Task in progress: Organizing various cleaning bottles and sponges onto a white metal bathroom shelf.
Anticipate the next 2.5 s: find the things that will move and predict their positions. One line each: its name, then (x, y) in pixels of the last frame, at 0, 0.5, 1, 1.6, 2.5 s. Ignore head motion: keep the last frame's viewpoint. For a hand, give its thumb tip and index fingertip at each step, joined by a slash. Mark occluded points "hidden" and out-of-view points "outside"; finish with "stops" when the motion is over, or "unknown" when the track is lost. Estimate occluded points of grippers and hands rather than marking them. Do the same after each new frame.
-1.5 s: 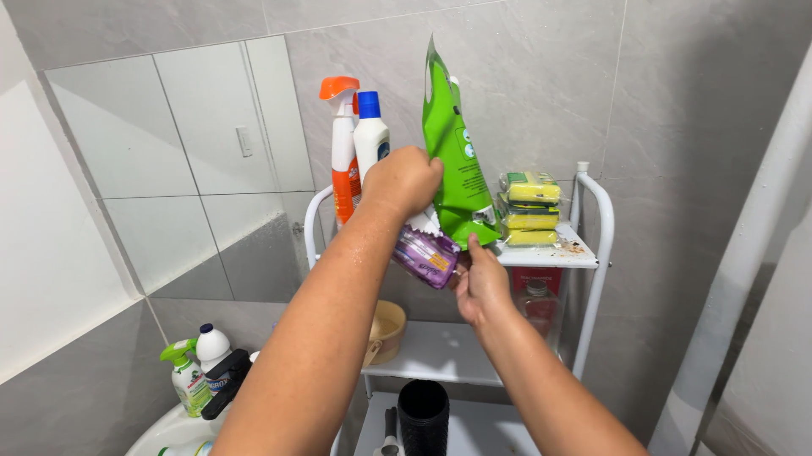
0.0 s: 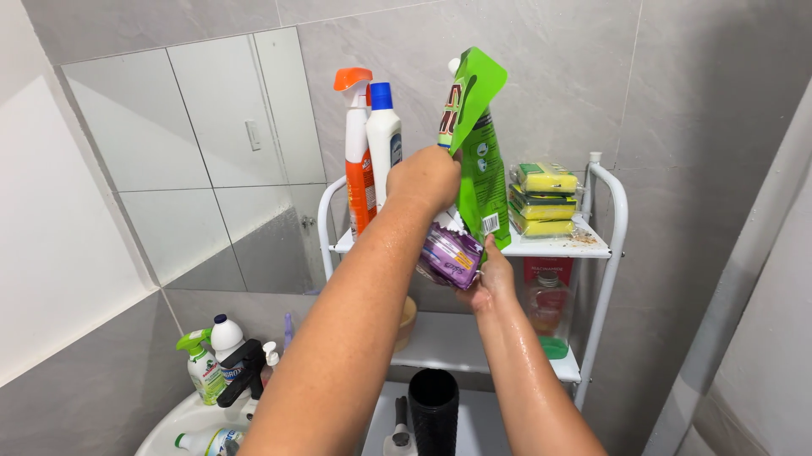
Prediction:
small purple sachet: (449, 255) (451, 263) (453, 255) (458, 314) (455, 293)
left hand: (456, 152)/(445, 173) (456, 161)/(449, 178) (474, 159)/(452, 172) (472, 226)/(432, 204) (448, 205)/(445, 219)
right hand: (492, 234)/(467, 234) (508, 262)/(505, 255) (487, 274)/(509, 233) (491, 280)/(507, 237) (489, 265)/(498, 232)

